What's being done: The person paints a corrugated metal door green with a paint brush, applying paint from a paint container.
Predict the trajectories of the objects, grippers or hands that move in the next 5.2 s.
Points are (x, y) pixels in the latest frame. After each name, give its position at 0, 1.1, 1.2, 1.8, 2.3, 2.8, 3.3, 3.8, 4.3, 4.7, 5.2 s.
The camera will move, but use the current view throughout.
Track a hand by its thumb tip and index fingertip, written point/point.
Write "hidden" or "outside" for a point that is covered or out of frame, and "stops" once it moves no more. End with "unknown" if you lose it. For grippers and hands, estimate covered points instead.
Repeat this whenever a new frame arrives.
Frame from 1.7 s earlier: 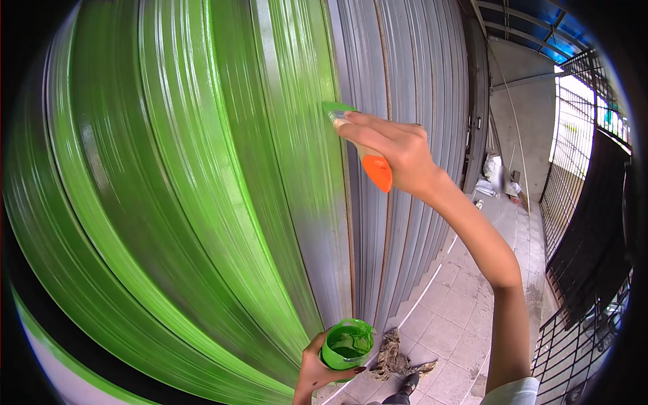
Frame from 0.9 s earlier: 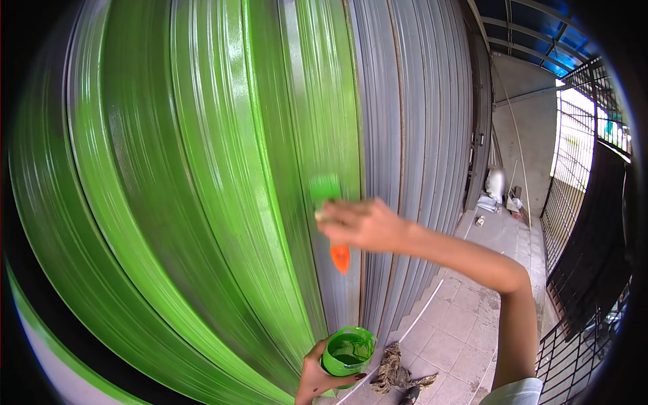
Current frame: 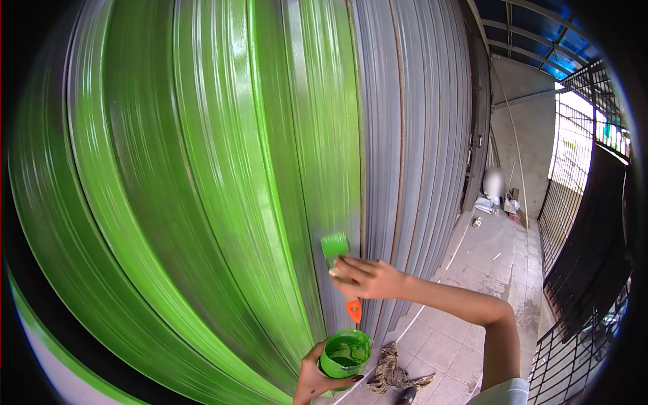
paint brush with orange-tipped handle: (343, 277) (386, 365) (384, 366) (389, 335) (397, 254) (344, 300) (377, 283) (385, 359) (375, 363) (390, 315) (387, 267)
green paint container: (344, 355) (360, 349) (360, 350) (353, 347) (347, 342) (343, 352) (341, 358) (351, 350) (354, 347) (348, 342) (344, 345)
left hand: (358, 376)/(342, 343) (361, 368)/(357, 317) (361, 368)/(358, 317) (357, 367)/(347, 314) (359, 365)/(339, 326) (356, 376)/(336, 337) (350, 380)/(330, 335) (353, 369)/(344, 316) (356, 365)/(352, 313) (361, 364)/(334, 313) (358, 367)/(331, 325)
right hand: (343, 281)/(340, 278) (389, 372)/(367, 363) (389, 368)/(366, 362) (378, 349)/(371, 335) (379, 265)/(381, 251) (346, 292)/(334, 290) (361, 301)/(358, 288) (387, 366)/(364, 358) (385, 360)/(361, 358) (375, 331)/(372, 308) (381, 273)/(379, 265)

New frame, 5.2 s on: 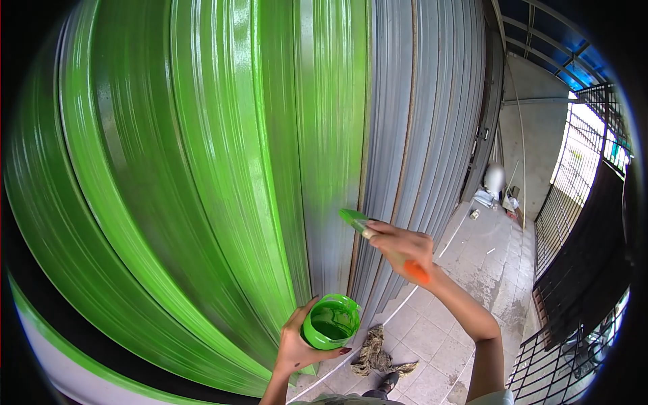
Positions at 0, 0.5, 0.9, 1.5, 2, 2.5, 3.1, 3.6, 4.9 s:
paint brush with orange-tipped handle: (384, 244) (371, 210) (370, 209) (383, 195) (376, 236) (394, 175) (402, 185) (403, 130) (412, 117)
green paint container: (331, 323) (327, 328) (327, 330) (327, 330) (338, 324) (365, 311) (372, 308) (363, 310) (356, 303)
left hand: (343, 349)/(319, 301) (339, 354)/(319, 310) (339, 354)/(322, 315) (340, 354)/(323, 315) (353, 348)/(333, 308) (386, 330)/(357, 296) (394, 325)/(361, 298) (385, 328)/(354, 301) (376, 326)/(347, 297)
right hand: (377, 249)/(375, 241) (368, 216)/(366, 214) (374, 209)/(367, 205) (386, 193)/(375, 188) (380, 224)/(372, 223) (390, 157)/(387, 157) (397, 170)/(396, 173) (398, 121)/(399, 122) (406, 112)/(405, 108)

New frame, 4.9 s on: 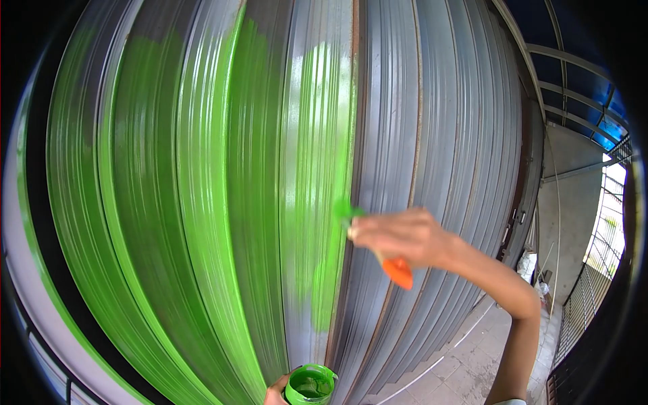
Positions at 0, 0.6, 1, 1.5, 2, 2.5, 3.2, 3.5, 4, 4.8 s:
paint brush with orange-tipped handle: (372, 243) (355, 219) (356, 83) (324, 175) (340, 223) (383, 197) (401, 179) (405, 133) (376, 165) (336, 303)
green paint container: (310, 386) (323, 389) (328, 387) (323, 387) (321, 389) (321, 388) (316, 387) (323, 388) (318, 387) (288, 401)
left hand: outside/(305, 378) outside/(312, 380) outside/(317, 379) outside/(316, 381) outside/(312, 381) outside/(314, 380) outside/(306, 381) outside/(315, 380) outside/(313, 377) outside/(291, 389)
right hand: (369, 236)/(362, 235) (353, 217)/(360, 215) (362, 102)/(355, 99) (340, 175)/(332, 174) (353, 204)/(353, 205) (386, 185)/(381, 191) (388, 183)/(383, 173) (392, 134)/(388, 122) (373, 160)/(364, 150) (331, 300)/(329, 295)

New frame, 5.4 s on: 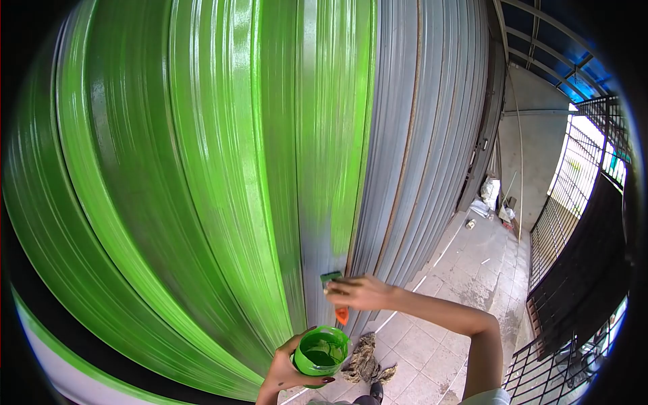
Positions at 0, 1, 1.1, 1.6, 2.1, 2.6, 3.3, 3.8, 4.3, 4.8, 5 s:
paint brush with orange-tipped handle: (336, 297) (378, 359) (382, 371) (431, 382) (492, 360) (504, 322) (378, 262) (319, 297) (316, 296) (329, 265) (331, 305)
green paint container: (321, 352) (323, 361) (327, 360) (379, 348) (450, 344) (453, 345) (342, 356) (307, 363) (307, 362) (302, 365) (302, 366)
left hand: (330, 378)/(319, 336) (329, 382)/(316, 325) (331, 381)/(322, 323) (371, 366)/(387, 312) (439, 366)/(461, 310) (451, 366)/(447, 313) (365, 377)/(324, 337) (322, 387)/(299, 340) (317, 388)/(302, 337) (311, 390)/(299, 341) (310, 391)/(299, 343)
right hand: (339, 291)/(332, 288) (368, 371)/(366, 365) (373, 380)/(365, 374) (419, 386)/(408, 381) (481, 367)/(477, 360) (492, 338)/(493, 327) (370, 262)/(372, 258) (318, 290)/(316, 287) (314, 288)/(311, 287) (329, 265)/(326, 265) (333, 299)/(328, 297)

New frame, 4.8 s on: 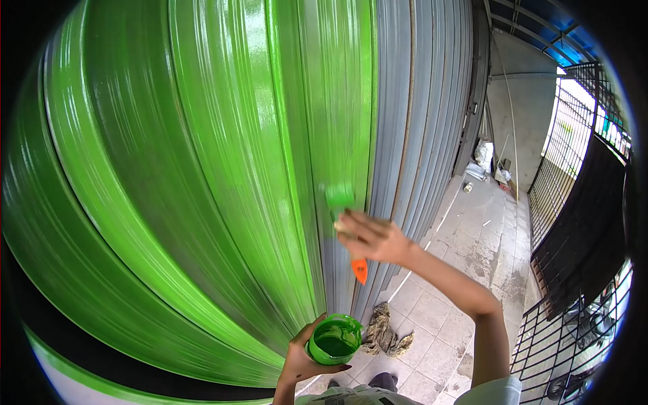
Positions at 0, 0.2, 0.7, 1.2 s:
paint brush with orange-tipped handle: (348, 232) (352, 275) (355, 248) (365, 215)
right hand: (348, 233)/(346, 232) (353, 268)/(348, 266) (356, 249)/(350, 248) (362, 221)/(358, 216)

